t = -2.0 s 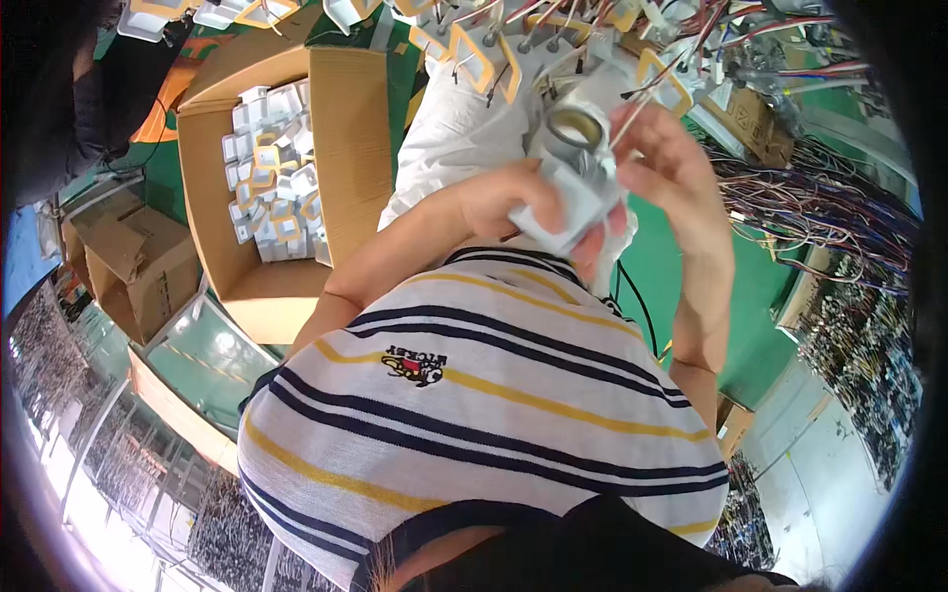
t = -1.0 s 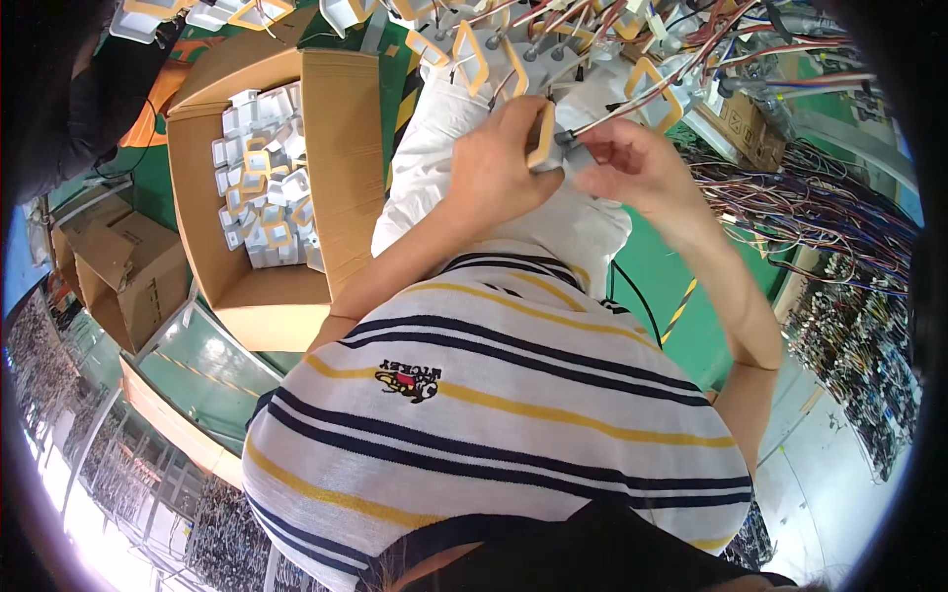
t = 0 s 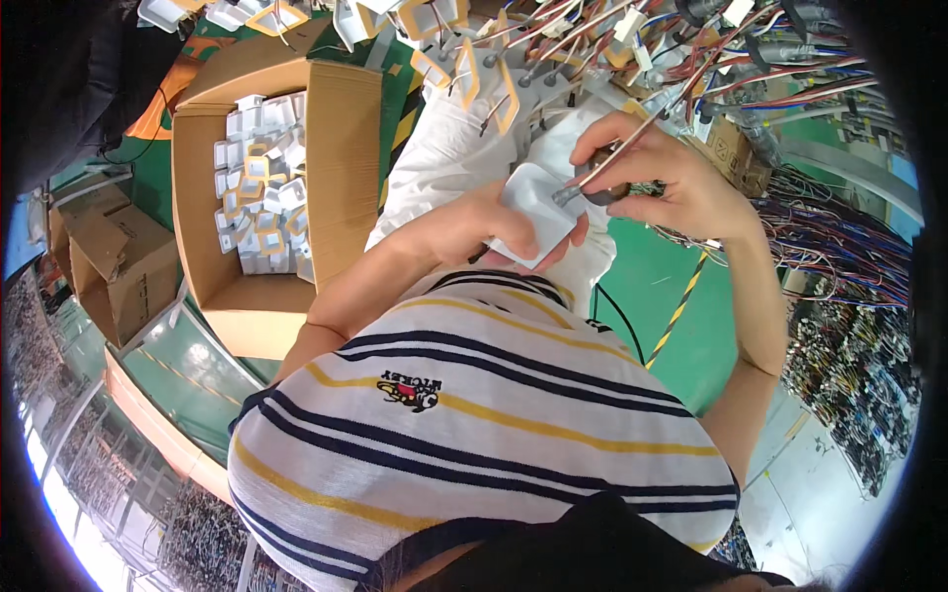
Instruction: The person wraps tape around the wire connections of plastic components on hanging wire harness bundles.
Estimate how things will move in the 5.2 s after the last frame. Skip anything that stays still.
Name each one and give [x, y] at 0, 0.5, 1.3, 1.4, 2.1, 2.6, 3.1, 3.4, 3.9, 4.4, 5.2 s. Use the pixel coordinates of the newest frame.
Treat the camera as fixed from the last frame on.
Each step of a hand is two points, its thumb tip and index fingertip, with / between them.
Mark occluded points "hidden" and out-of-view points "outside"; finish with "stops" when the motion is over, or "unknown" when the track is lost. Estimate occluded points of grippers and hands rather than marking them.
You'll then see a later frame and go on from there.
gray tape roll: [603, 178] [524, 118] [535, 162] [546, 175] [569, 184] [546, 166] [579, 217] [598, 254] [628, 176] [603, 173] [650, 195]
white wired plastic housing with yellow rim: [535, 212] [524, 160] [520, 201] [523, 208] [511, 207] [522, 205] [497, 226] [496, 243] [516, 78] hidden hidden
white wired plastic housing with yellow rim: hidden hidden hidden hidden hidden hidden hidden hidden [575, 87] [551, 144] [568, 174]
left hand: [533, 252]/[575, 243] [528, 185]/[526, 137] [524, 229]/[533, 200] [524, 244]/[537, 225] [508, 241]/[521, 205] [523, 231]/[521, 181] [489, 270]/[518, 231] [483, 270]/[518, 224] [492, 144]/[489, 81] [577, 169]/[558, 118] [579, 206]/[595, 137]
right hand: [621, 215]/[591, 192] [586, 201]/[565, 165] [594, 189]/[587, 146] [568, 216]/[567, 125] [569, 216]/[567, 130] [538, 211]/[551, 183] [540, 236]/[549, 218] [554, 275]/[570, 273] [632, 141]/[607, 142] [642, 141]/[615, 126] [613, 208]/[648, 164]

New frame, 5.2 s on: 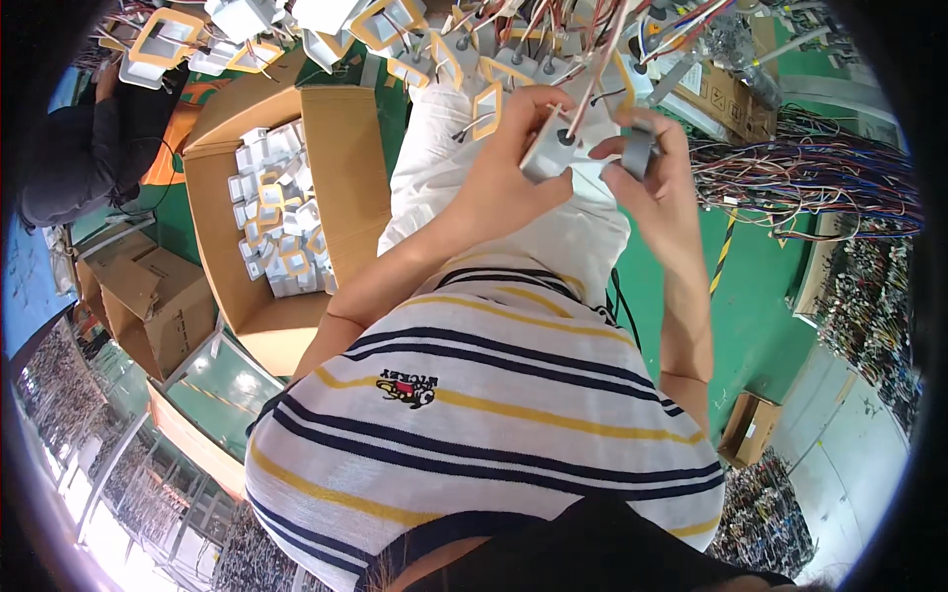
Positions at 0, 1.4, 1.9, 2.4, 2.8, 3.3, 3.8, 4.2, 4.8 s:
gray tape roll: [637, 152] [518, 139] [543, 185] [514, 117] [535, 110] [565, 153] [574, 160] [501, 105] [616, 155]
white wired plastic housing with yellow rim: [552, 148] [554, 236] [552, 297] [516, 226] [511, 173] [550, 152] [531, 232] [525, 152] [529, 164]
left hand: [568, 178]/[568, 104] [516, 233]/[589, 268] [518, 298]/[586, 355] [483, 226]/[574, 255] [514, 199]/[561, 182] [560, 194]/[567, 130] [503, 215]/[586, 244] [532, 181]/[538, 146] [542, 197]/[558, 173]
right hand: [600, 172]/[630, 121] [591, 198]/[513, 78] [627, 300]/[547, 244] [556, 165]/[541, 172] [558, 145]/[527, 135] [603, 194]/[586, 140] [589, 233]/[545, 170] [578, 191]/[564, 138] [588, 178]/[574, 133]

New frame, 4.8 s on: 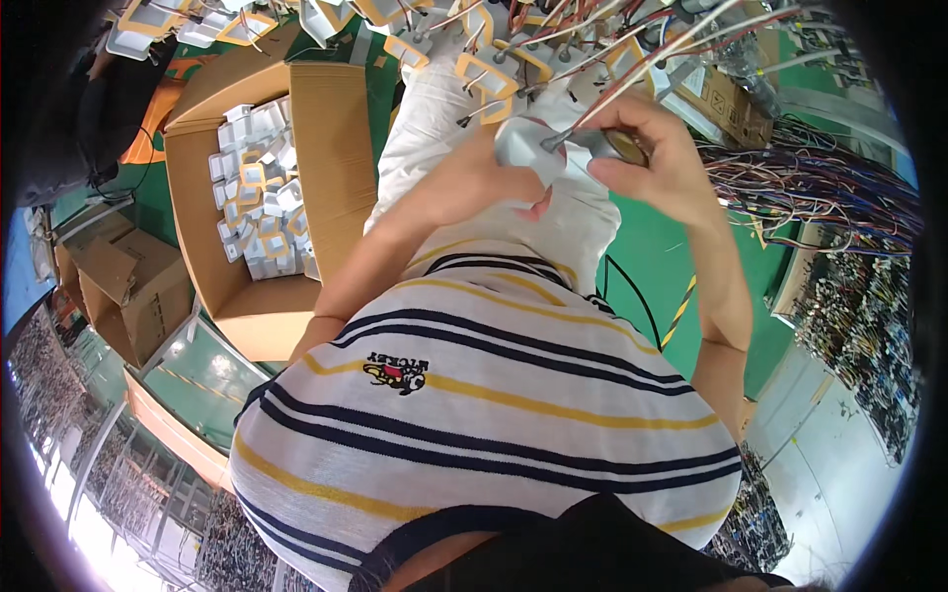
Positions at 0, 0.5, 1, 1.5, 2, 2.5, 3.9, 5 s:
gray tape roll: [621, 149] [600, 148] [570, 111] [525, 106] [659, 162] [770, 241] [639, 176] [602, 128]
white wired plastic housing with yellow rim: [529, 152] [542, 172] [537, 158] [514, 140] [493, 195] [346, 52] [473, 16] [473, 16]
white wired plastic housing with yellow rim: hidden hidden hidden hidden hidden hidden [579, 156] [574, 230]
left hand: [542, 187]/[559, 163] [548, 209]/[567, 182] [543, 195]/[558, 166] [528, 160]/[529, 117] [497, 229]/[510, 170] [380, 93]/[320, 26] [572, 190]/[592, 121] [537, 226]/[589, 278]
right hand: [591, 170]/[580, 124] [587, 190]/[570, 139] [604, 171]/[599, 69] [580, 179]/[568, 122] [545, 220]/[561, 200] [784, 209]/[753, 217] [625, 213]/[622, 143] [616, 178]/[608, 172]

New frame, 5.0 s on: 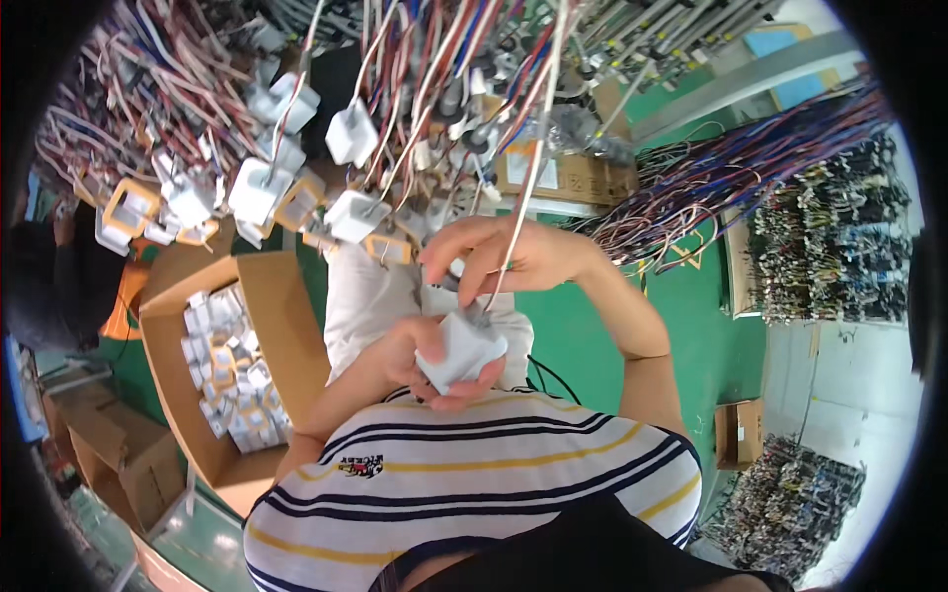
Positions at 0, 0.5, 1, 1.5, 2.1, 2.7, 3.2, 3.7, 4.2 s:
gray tape roll: [456, 272] [478, 256] [442, 284] [458, 279] [448, 287] [495, 264] [454, 275] [463, 287] [461, 285]
white wired plastic housing with yellow rim: [461, 351] [433, 292] [419, 283] [460, 342] [471, 367] [459, 315] [468, 323] [451, 287] [465, 319]
left hand: [430, 357]/[487, 380] [444, 315]/[460, 294] [453, 303]/[450, 268] [414, 348]/[485, 375] [422, 368]/[483, 403] [452, 347]/[487, 325] [461, 342]/[481, 317] [451, 315]/[438, 274] [458, 359]/[480, 317]
right hand: [478, 303]/[469, 302] [476, 280]/[455, 266] [460, 310]/[445, 272] [477, 312]/[421, 260] [465, 315]/[451, 313] [499, 286]/[469, 284] [479, 296]/[454, 244] [490, 304]/[472, 273] [491, 324]/[430, 273]

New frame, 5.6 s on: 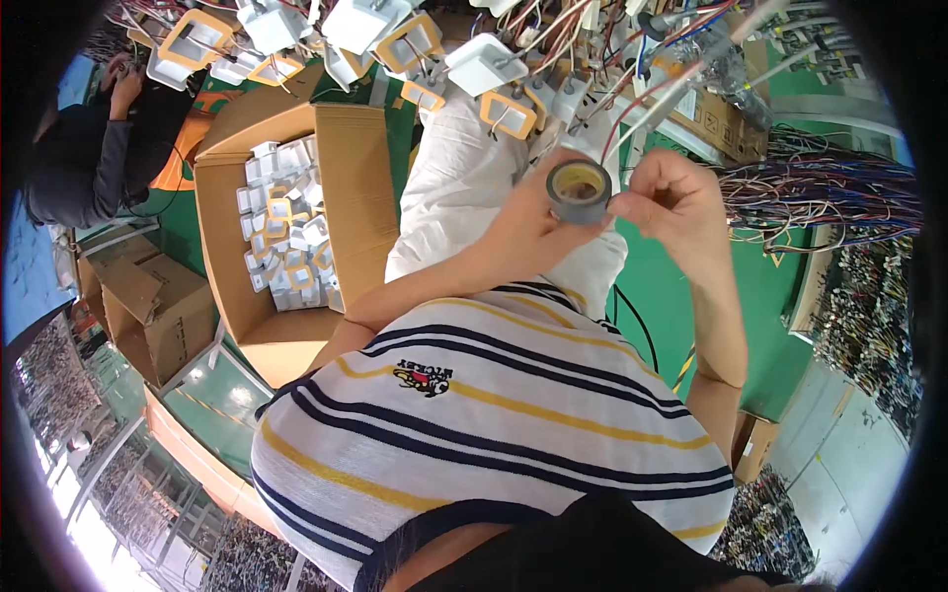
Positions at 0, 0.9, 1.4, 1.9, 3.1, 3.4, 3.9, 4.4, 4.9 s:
gray tape roll: [579, 191] [785, 229] [653, 83] hidden [605, 156] [590, 158] [554, 125] [572, 123] [543, 152]
white wired plastic housing with yellow rim: [575, 212] [397, 121] [440, 19] stops
white wired plastic housing with yellow rim: hidden hidden hidden [584, 53] [552, 133] [540, 120] [564, 216] [558, 207] [530, 124]
left hand: [596, 218]/[601, 188] [429, 137]/[425, 110] [665, 128]/[678, 64] [591, 70]/[558, 5] [558, 164]/[570, 90] [555, 144]/[554, 75] [537, 224]/[611, 240] [553, 239]/[598, 240] [550, 156]/[541, 101]
right hand: [610, 229]/[613, 180] [800, 194]/[768, 201] [656, 40]/[632, 30] [603, 69]/[595, 61] [596, 188]/[598, 118] [586, 203]/[572, 127] [593, 160]/[554, 76] [593, 167]/[583, 164] [581, 181]/[572, 143]

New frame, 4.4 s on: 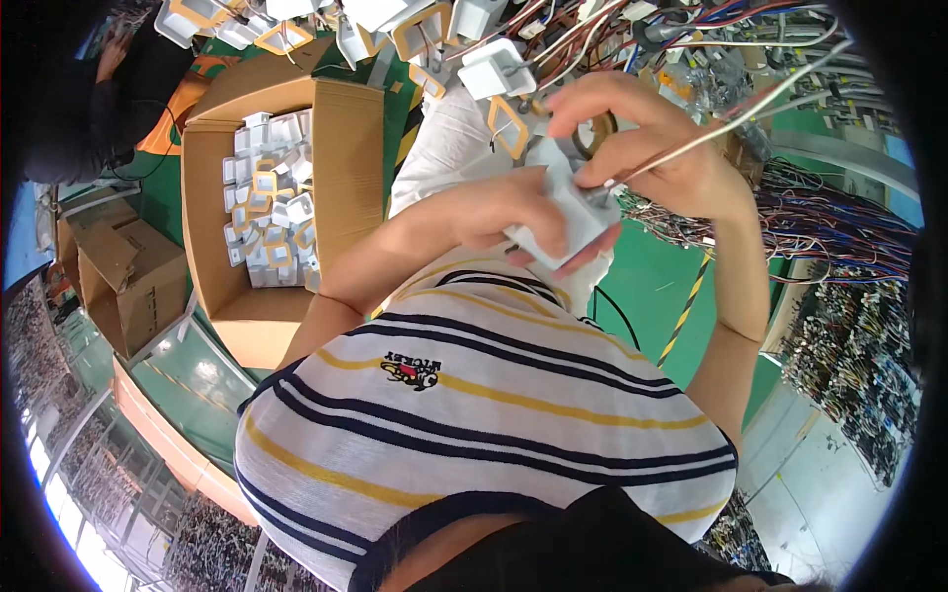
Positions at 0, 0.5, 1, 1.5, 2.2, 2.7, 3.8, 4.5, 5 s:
gray tape roll: [590, 135] [558, 159] [577, 191] [592, 152] [559, 159] [620, 148] [622, 147] [633, 322] [644, 328]
white wired plastic housing with yellow rim: [564, 215] [543, 128] [538, 268] [537, 135] [535, 157] [540, 172] [591, 174] [562, 252] [532, 252]
left hand: [558, 247]/[598, 251] [558, 162]/[558, 106] [490, 238]/[582, 305] [541, 165]/[538, 115] [548, 190]/[551, 140] [537, 223]/[558, 186] [577, 217]/[585, 160] [550, 233]/[577, 199] [533, 231]/[575, 203]
right hand: [602, 180]/[596, 177] [594, 194]/[585, 153] [607, 257]/[555, 204] [602, 182]/[572, 142] [610, 199]/[596, 156] [591, 188]/[589, 153] [616, 143]/[632, 110] [620, 271]/[623, 291] [639, 289]/[628, 307]

